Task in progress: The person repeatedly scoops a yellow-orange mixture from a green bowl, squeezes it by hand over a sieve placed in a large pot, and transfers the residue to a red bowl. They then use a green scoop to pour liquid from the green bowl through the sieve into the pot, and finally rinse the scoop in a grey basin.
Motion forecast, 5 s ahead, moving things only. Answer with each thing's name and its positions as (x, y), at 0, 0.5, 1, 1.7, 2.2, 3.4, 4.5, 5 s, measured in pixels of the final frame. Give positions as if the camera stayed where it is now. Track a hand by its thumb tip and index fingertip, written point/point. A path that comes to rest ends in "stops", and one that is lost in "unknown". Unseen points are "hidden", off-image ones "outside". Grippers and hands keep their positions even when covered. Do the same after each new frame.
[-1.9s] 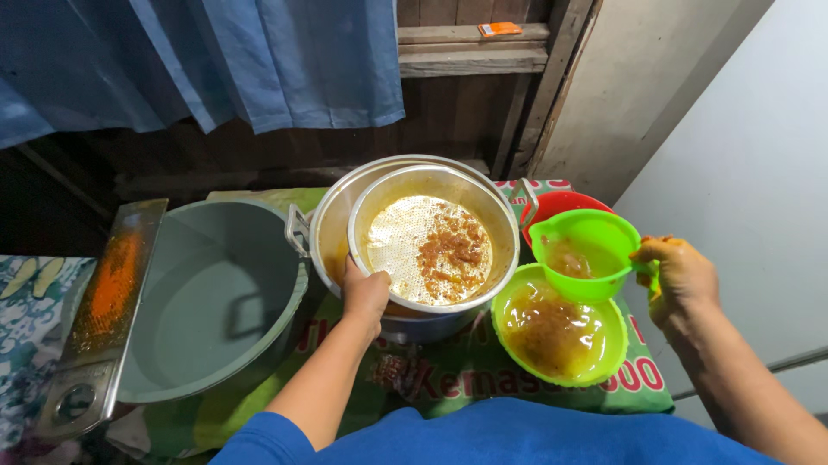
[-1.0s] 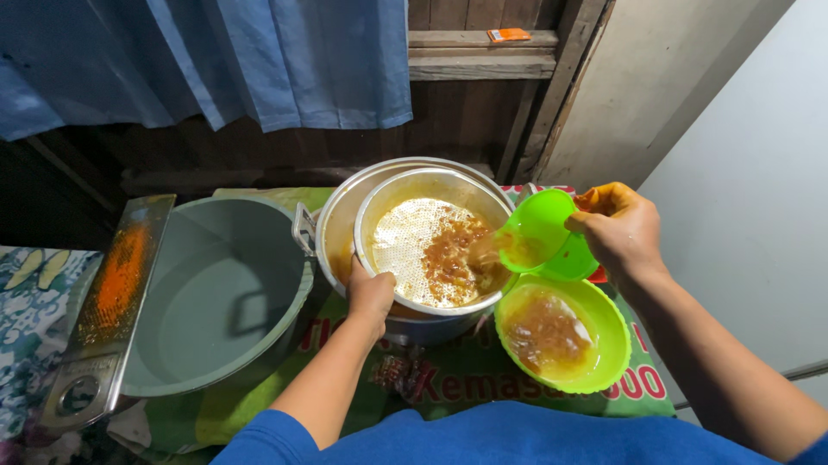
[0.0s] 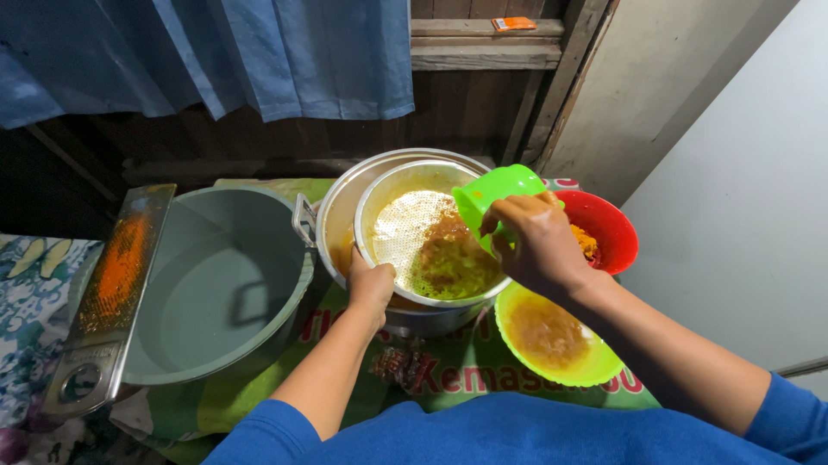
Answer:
green plastic scoop jug: (497, 198) (547, 208) (593, 283) (571, 305) (551, 325) (564, 223) (495, 177) (557, 202)
right hand: (496, 239)/(491, 228) (603, 193)/(603, 183) (592, 296)/(592, 289) (569, 347)/(563, 334) (556, 342)/(558, 335) (608, 213)/(617, 204) (493, 218)/(494, 215) (609, 185)/(609, 183)

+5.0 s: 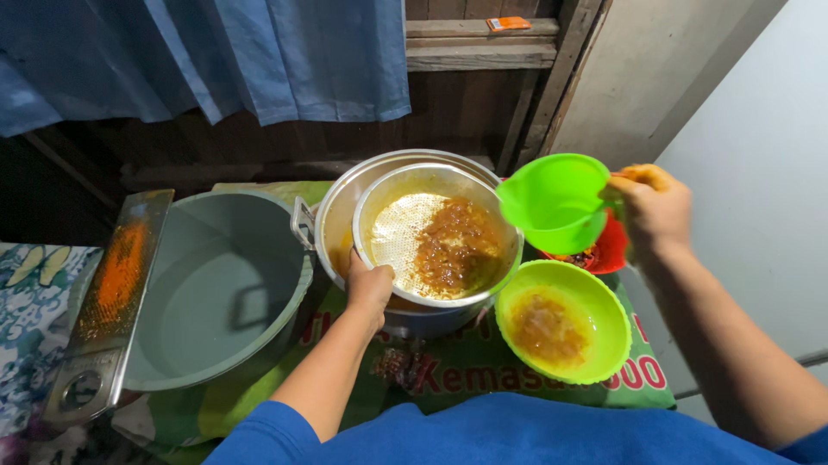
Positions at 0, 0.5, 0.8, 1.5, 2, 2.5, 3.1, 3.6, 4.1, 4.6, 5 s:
green plastic scoop jug: (558, 203) (592, 289) (571, 302) (544, 324) (577, 295) (562, 214) (516, 205) (491, 175) (553, 198) (568, 280) (570, 294)
right hand: (609, 185)/(609, 183) (586, 319)/(583, 311) (574, 346)/(564, 334) (572, 322)/(574, 320) (623, 291)/(625, 289) (602, 202)/(607, 195) (539, 193)/(540, 183) (495, 223)/(496, 217) (600, 187)/(603, 181) (602, 275)/(609, 273) (566, 333)/(566, 326)

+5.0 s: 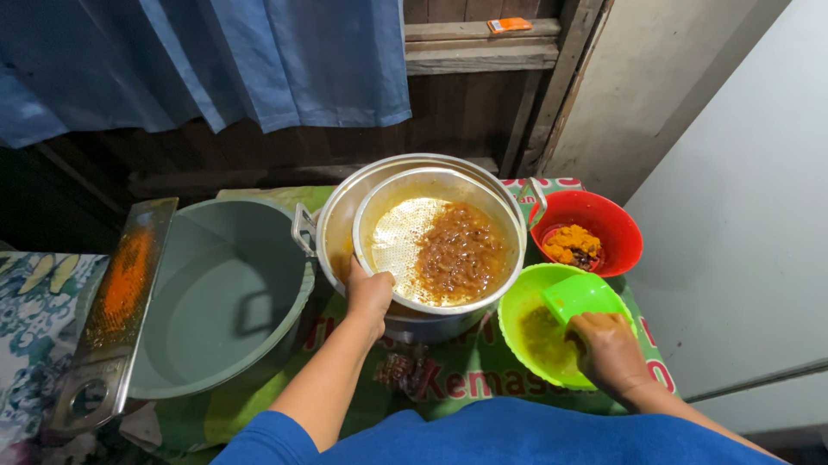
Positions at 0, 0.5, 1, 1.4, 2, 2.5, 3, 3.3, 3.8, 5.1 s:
green plastic scoop jug: (577, 300) (553, 326) (554, 324) (589, 257) (503, 228) (477, 217) (602, 187) (629, 226) (600, 237) (619, 252)
right hand: (574, 341)/(573, 333) (561, 352)/(565, 345) (593, 319)/(594, 317) (638, 251)/(641, 248) (531, 229)/(535, 218) (500, 260)/(500, 254) (653, 185)/(672, 179) (648, 218)/(664, 218) (615, 252)/(626, 243) (556, 357)/(540, 347)

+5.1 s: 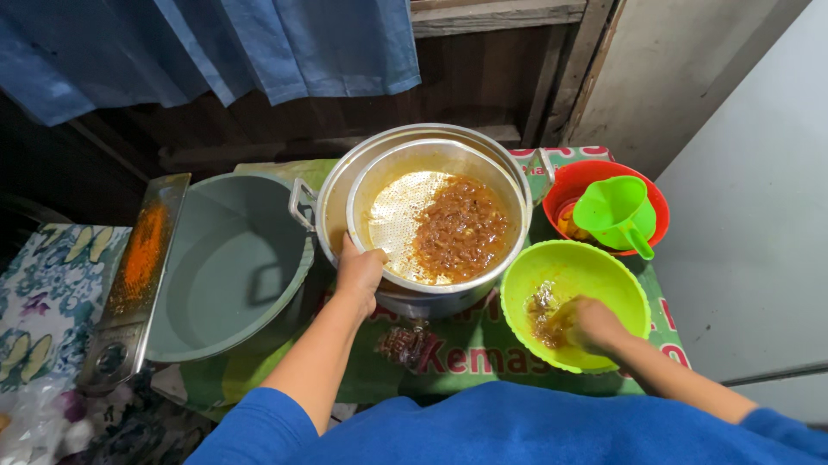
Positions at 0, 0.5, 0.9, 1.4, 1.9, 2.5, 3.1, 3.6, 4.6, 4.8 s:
lime green plastic bowl: (574, 306) (576, 304) (587, 294) (655, 239) (598, 142) (474, 150) (501, 117) (637, 203) (582, 302) (571, 309)
right hand: (569, 332)/(553, 321) (608, 325)/(612, 343) (626, 328)/(620, 337) (727, 264)/(724, 286) (675, 158)/(665, 176) (558, 162)/(567, 110) (572, 166)/(576, 141) (651, 266)/(644, 268) (613, 325)/(642, 340) (598, 263)/(625, 245)

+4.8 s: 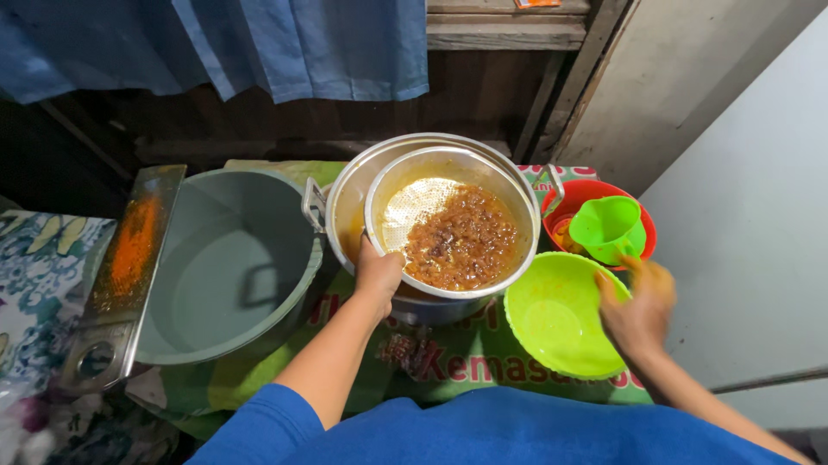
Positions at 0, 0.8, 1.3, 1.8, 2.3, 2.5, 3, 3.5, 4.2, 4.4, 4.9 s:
clump of brown pulp: hidden (431, 253) (426, 251) (447, 224) (450, 202) (458, 201) (459, 214) (466, 215) (470, 216) (462, 205) (452, 210)
right hand: (598, 277)/(623, 261) (435, 254)/(436, 230) (427, 273)/(442, 222) (451, 188)/(449, 205) (450, 167)/(440, 183) (453, 151)/(450, 186) (453, 169)/(455, 201) (447, 191)/(448, 204) (447, 201)/(450, 209) (437, 194)/(458, 213) (439, 206)/(464, 214)

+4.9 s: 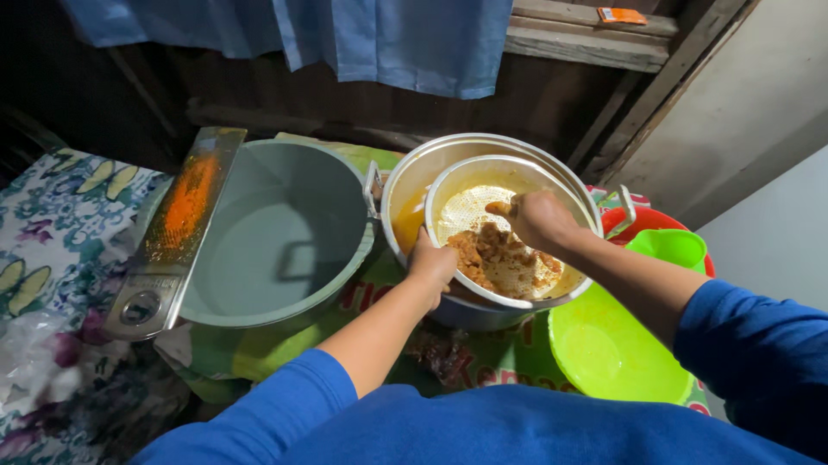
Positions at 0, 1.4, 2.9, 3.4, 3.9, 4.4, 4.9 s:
clump of brown pulp: (515, 217) (514, 222) (587, 370) stops
clump of brown pulp: (480, 252) (480, 252) (480, 252) (482, 265) (515, 261) (510, 250) (516, 210)
left hand: (451, 254)/(441, 228) (450, 258)/(440, 231) (451, 256)/(437, 229) (457, 230)/(446, 231) stops
right hand: (495, 211)/(518, 223) (507, 194)/(514, 230) (522, 216)/(531, 205) (481, 278)/(472, 264) (515, 292)/(518, 245) (504, 236)/(494, 241) (504, 181)/(497, 195)

